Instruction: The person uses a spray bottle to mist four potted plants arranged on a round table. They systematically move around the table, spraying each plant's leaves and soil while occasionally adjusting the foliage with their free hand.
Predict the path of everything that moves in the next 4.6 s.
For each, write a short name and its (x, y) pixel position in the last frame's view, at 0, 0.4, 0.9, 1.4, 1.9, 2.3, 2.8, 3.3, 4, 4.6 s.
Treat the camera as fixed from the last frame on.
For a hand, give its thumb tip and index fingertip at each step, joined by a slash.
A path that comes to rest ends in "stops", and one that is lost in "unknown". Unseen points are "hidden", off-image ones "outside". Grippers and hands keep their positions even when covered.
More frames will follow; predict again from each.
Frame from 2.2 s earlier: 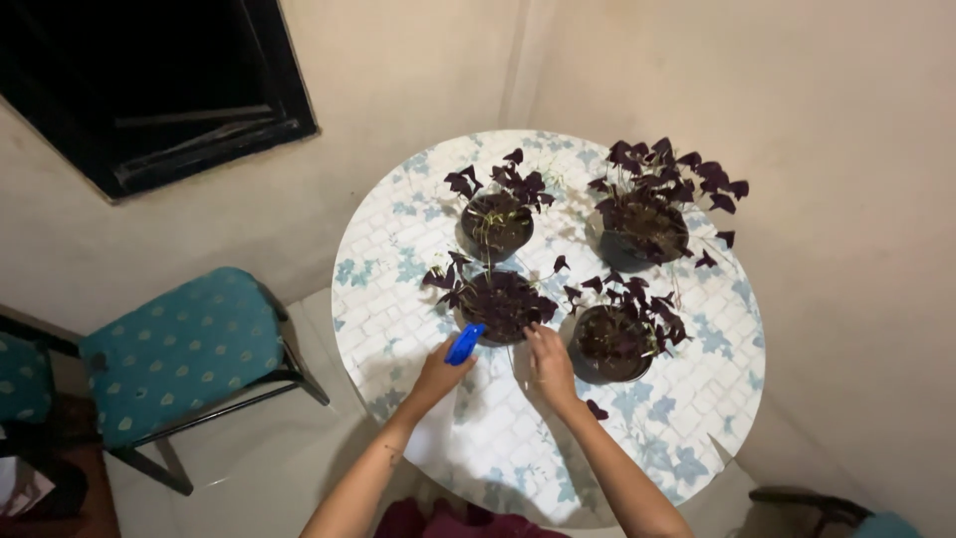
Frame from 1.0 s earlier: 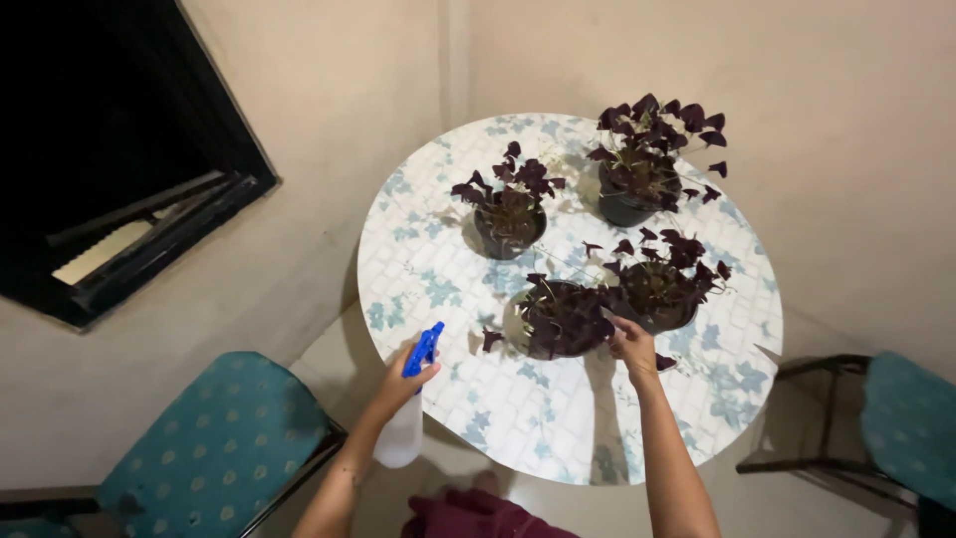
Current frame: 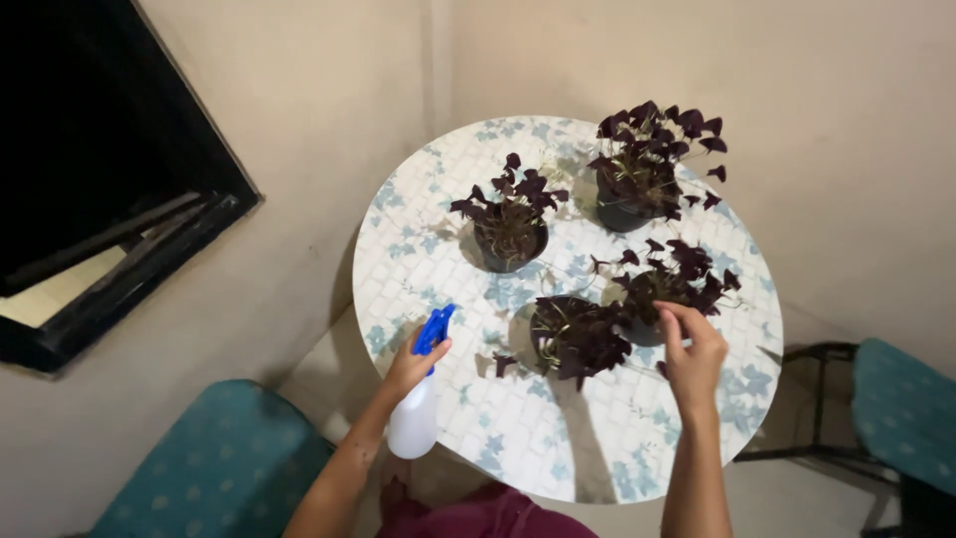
white spray bottle with blue nozzle: (420, 393) (405, 359) (416, 330) (435, 310) (453, 293) stops
left hand: (454, 344)/(444, 334) (439, 317)/(430, 311) (465, 295)/(457, 288) (486, 273)/(477, 273) (500, 263)/(489, 260) stops
right hand: (665, 312)/(654, 305) (475, 312)/(471, 309) (472, 287)/(480, 267) (496, 281)/(514, 247) (513, 287)/(519, 242) (512, 297)/(521, 246) (511, 299)/(521, 248) (510, 301)/(521, 249) (505, 299)/(522, 247) (513, 300)/(524, 252)

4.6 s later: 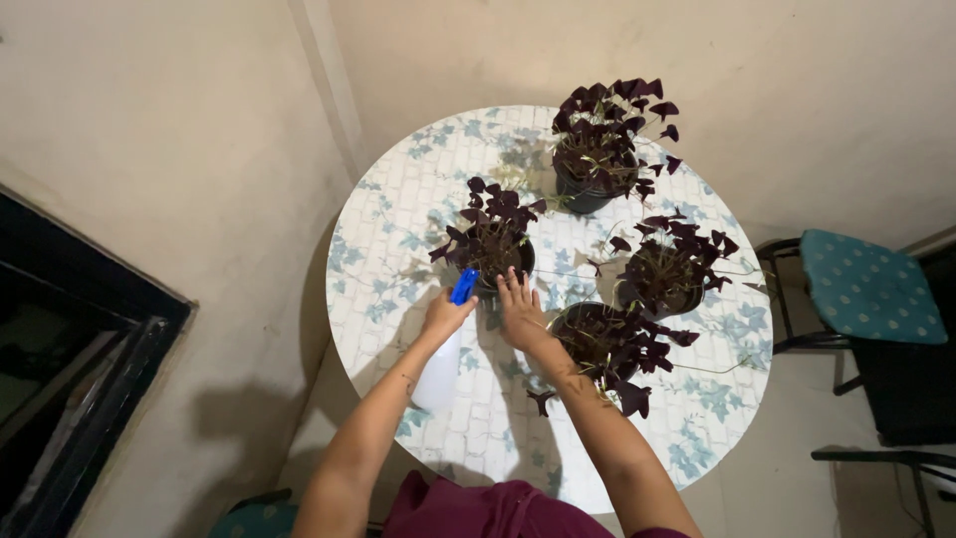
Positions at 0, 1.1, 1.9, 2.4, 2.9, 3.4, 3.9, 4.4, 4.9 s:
white spray bottle with blue nozzle: (444, 351) (434, 364) (434, 363) (434, 360) (438, 358) (446, 356) (479, 370) (537, 364) (549, 347)
left hand: (479, 298)/(465, 302) (475, 312)/(463, 310) (477, 312)/(464, 310) (476, 309)/(462, 308) (480, 310)/(467, 309) (484, 304)/(469, 306) (515, 322)/(491, 304) (499, 343)/(480, 299) (464, 342)/(460, 318)
right hand: (505, 330)/(500, 275) (500, 281)/(487, 277) (495, 278)/(499, 275) (525, 311)/(510, 295) (527, 328)/(517, 319) (506, 332)/(498, 322) (466, 350)/(502, 289) (531, 281)/(531, 288) (538, 264)/(536, 286)

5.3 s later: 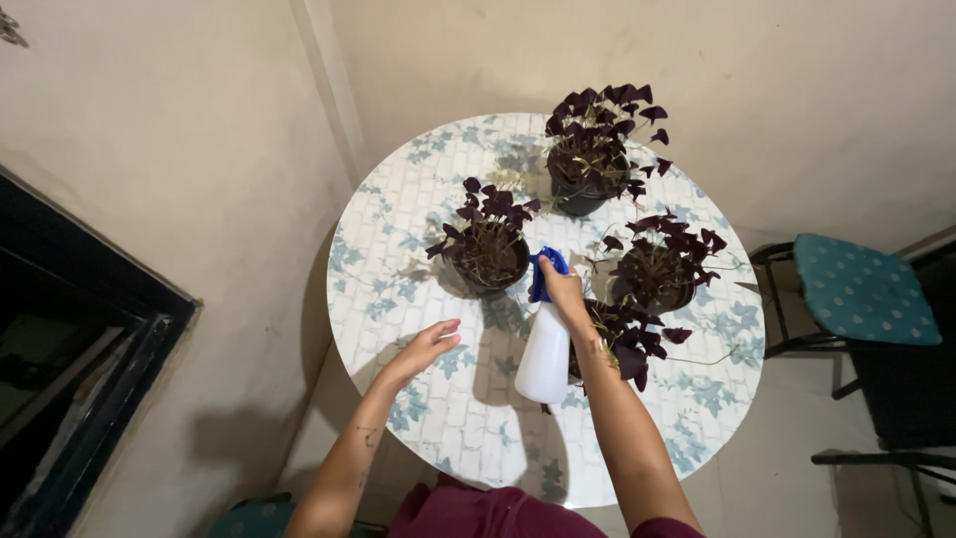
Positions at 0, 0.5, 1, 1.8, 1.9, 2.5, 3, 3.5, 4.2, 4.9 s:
white spray bottle with blue nozzle: (547, 338) (551, 342) (559, 391) (580, 476) (583, 477) (614, 500) (612, 494) (615, 499) stops
thin pale plant stem: hidden hidden hidden hidden hidden hidden hidden hidden (520, 360) (483, 346)
left hand: (460, 337)/(459, 319) (516, 314)/(515, 313) (536, 317)/(535, 315) (525, 330)/(528, 323) (525, 330)/(529, 322) (566, 358)/(559, 345) (566, 353)/(560, 354) (558, 359)/(557, 362) (543, 356)/(543, 356) (510, 353)/(508, 354)
right hand: (536, 257)/(539, 276) (539, 259)/(537, 281) (531, 301)/(533, 324) (550, 410)/(550, 398) (558, 410)/(558, 402) (575, 432)/(584, 420) (579, 416)/(590, 420) (582, 423)/(591, 440) (583, 430)/(588, 425) (587, 425)/(589, 441)

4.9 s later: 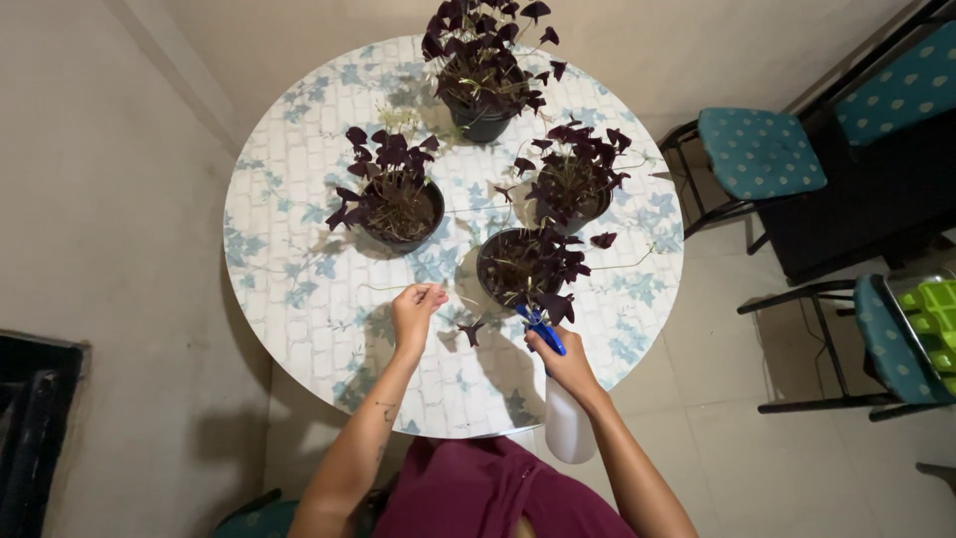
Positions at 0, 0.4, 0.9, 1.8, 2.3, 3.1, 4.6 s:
white spray bottle with blue nozzle: (563, 398) (561, 398) (563, 393) (566, 404) (490, 356) (458, 323) (466, 278)
thin pale plant stem: (403, 287) (418, 301) (417, 279) stops
left hand: (438, 286)/(438, 288) (453, 300)/(454, 306) (499, 315)/(494, 318) (503, 328)/(506, 325) (436, 297)/(439, 286) (415, 264)/(412, 227) (377, 231)/(363, 204)
right hand: (526, 334)/(533, 347) (524, 338)/(532, 346) (527, 337)/(532, 328) (524, 354)/(526, 337) (452, 303)/(457, 302) (441, 248)/(438, 258) (449, 200)/(451, 218)

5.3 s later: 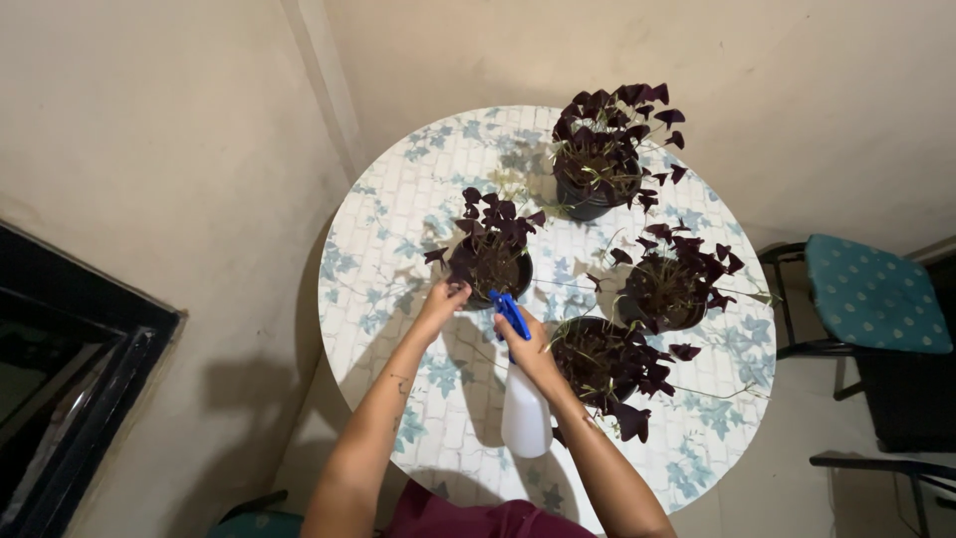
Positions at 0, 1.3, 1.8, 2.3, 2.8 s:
white spray bottle with blue nozzle: (524, 389) (524, 390) (526, 388) (520, 393) (516, 407)
left hand: (473, 285)/(467, 276) (443, 277)/(440, 272) (460, 273)/(455, 267) (467, 278)/(462, 268) (462, 302)/(454, 284)
right hand: (492, 316)/(496, 321) (492, 318)/(496, 321) (491, 321)/(495, 316) (489, 321)/(495, 320) (489, 339)/(495, 331)

